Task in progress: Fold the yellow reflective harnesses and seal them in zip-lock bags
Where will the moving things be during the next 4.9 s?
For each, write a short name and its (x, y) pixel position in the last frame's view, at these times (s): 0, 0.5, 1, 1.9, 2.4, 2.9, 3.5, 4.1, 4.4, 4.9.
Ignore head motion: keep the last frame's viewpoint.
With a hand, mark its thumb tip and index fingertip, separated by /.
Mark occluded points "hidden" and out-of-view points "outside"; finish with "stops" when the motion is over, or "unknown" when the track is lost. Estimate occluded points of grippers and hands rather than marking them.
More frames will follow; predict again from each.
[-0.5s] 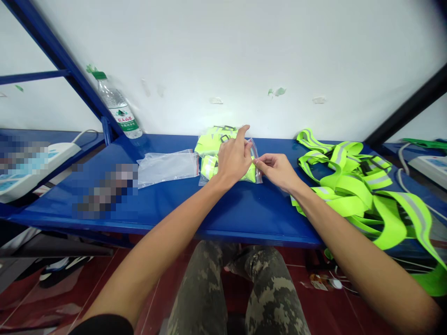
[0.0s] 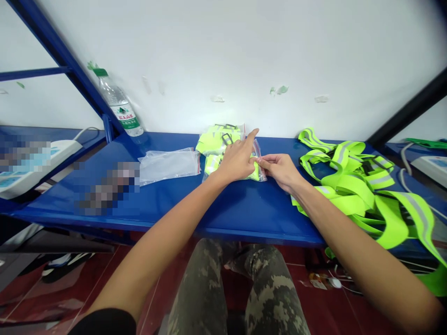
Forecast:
left hand: (252, 158)/(258, 130) (250, 160)/(261, 128) (254, 160)/(260, 132) (254, 161)/(261, 133) (254, 160)/(262, 134) (256, 162)/(265, 135) (255, 165)/(267, 137) (256, 160)/(264, 132) (257, 162)/(266, 132) (256, 163)/(266, 129)

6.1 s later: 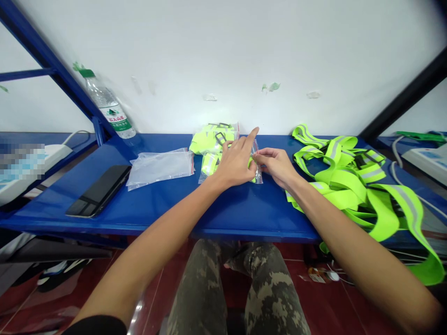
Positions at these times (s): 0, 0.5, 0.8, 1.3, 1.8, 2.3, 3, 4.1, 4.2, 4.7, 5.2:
left hand: (251, 161)/(259, 129) (252, 162)/(262, 130) (252, 159)/(258, 131) (251, 159)/(258, 130) (248, 158)/(256, 128) (247, 155)/(252, 127) (248, 153)/(254, 127) (247, 153)/(251, 130) (248, 154)/(252, 131) (249, 151)/(252, 131) (249, 147)/(254, 128)

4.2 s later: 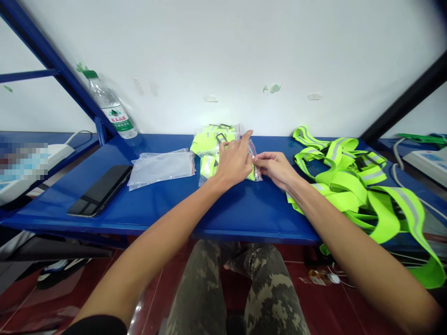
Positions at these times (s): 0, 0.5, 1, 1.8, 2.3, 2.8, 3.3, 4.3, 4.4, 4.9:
zip-lock bag with folded yellow harness: (230, 165) (230, 166) (231, 167) (222, 163) (220, 162) (220, 161) (222, 163) (218, 161) (217, 161) (241, 148)
left hand: (249, 155)/(252, 132) (250, 152)/(253, 132) (250, 148)/(254, 130) (235, 139)/(233, 112) (231, 137)/(228, 110) (233, 135)/(232, 109) (234, 138)/(235, 111) (231, 136)/(228, 115) (230, 135)/(227, 115) (239, 136)/(240, 120)
right hand: (247, 161)/(254, 161) (246, 160)/(253, 162) (247, 157)/(253, 159) (245, 156)/(253, 167) (243, 159)/(255, 172) (243, 159)/(255, 173) (247, 156)/(256, 168) (246, 156)/(255, 168) (246, 155)/(256, 169) (256, 149)/(263, 155)

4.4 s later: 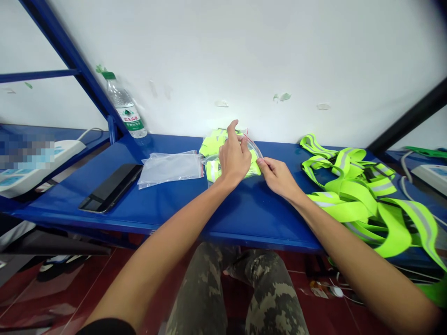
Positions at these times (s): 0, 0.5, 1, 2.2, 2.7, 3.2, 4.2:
zip-lock bag with folded yellow harness: (234, 165) (257, 153) (270, 147) (281, 143) stops
yellow reflective harness with black buckles: (364, 207) (364, 207) (364, 207) (371, 209) (355, 199) (311, 179) (280, 162)
left hand: (242, 140)/(241, 120) (252, 141)/(254, 126) (235, 166)/(233, 144) (259, 163)/(258, 157) (266, 163)/(263, 149) (262, 150)/(260, 152) unknown
right hand: (257, 160)/(266, 174) (267, 154)/(272, 161) (275, 161)/(290, 147) (291, 160)/(296, 151) (288, 141)/(281, 130) (251, 117)/(251, 112) (316, 133)/(312, 138)

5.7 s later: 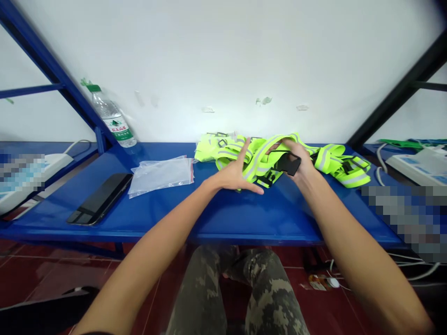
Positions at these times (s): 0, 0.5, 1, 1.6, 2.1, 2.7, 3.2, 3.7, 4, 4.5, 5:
yellow reflective harness with black buckles: (261, 161) (262, 153) (259, 164) (250, 177) (257, 172) (263, 162) (268, 155) (264, 164) (263, 165) (259, 165) (276, 157)
left hand: (260, 192)/(251, 140) (241, 146)/(226, 119) (239, 154)/(237, 145) (250, 167)/(248, 151) (244, 156)/(241, 143) unknown
right hand: (280, 136)/(274, 142) (311, 134)/(307, 140) (334, 133)/(328, 137) (264, 165)/(263, 153) (280, 143)/(277, 141) (253, 143)/(264, 117) (295, 120)/(294, 115) (270, 150)/(272, 154) (268, 133)/(269, 151) (259, 136)/(263, 141) (278, 95)/(274, 101)

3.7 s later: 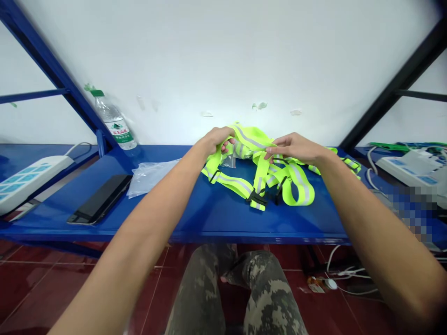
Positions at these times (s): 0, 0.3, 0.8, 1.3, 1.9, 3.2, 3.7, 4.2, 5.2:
yellow reflective harness with black buckles: (260, 166) (259, 167) (255, 167) (271, 158) (263, 170) (272, 170) (268, 175) (267, 169) (275, 166)
left hand: (237, 136)/(234, 138) (245, 137)/(247, 138) (246, 127)/(249, 131) (275, 156)/(255, 145) (257, 184)/(251, 177) (217, 158)/(219, 146) (266, 161)/(250, 125) (240, 118)/(230, 117) (220, 137)/(214, 131)
right hand: (265, 152)/(267, 156) (263, 136)/(264, 153) (255, 139)/(259, 143) (271, 101)/(268, 106) (273, 174)/(272, 167) (278, 137)/(277, 135) (269, 100)/(275, 109) (277, 131)/(286, 134) (311, 122)/(314, 121)

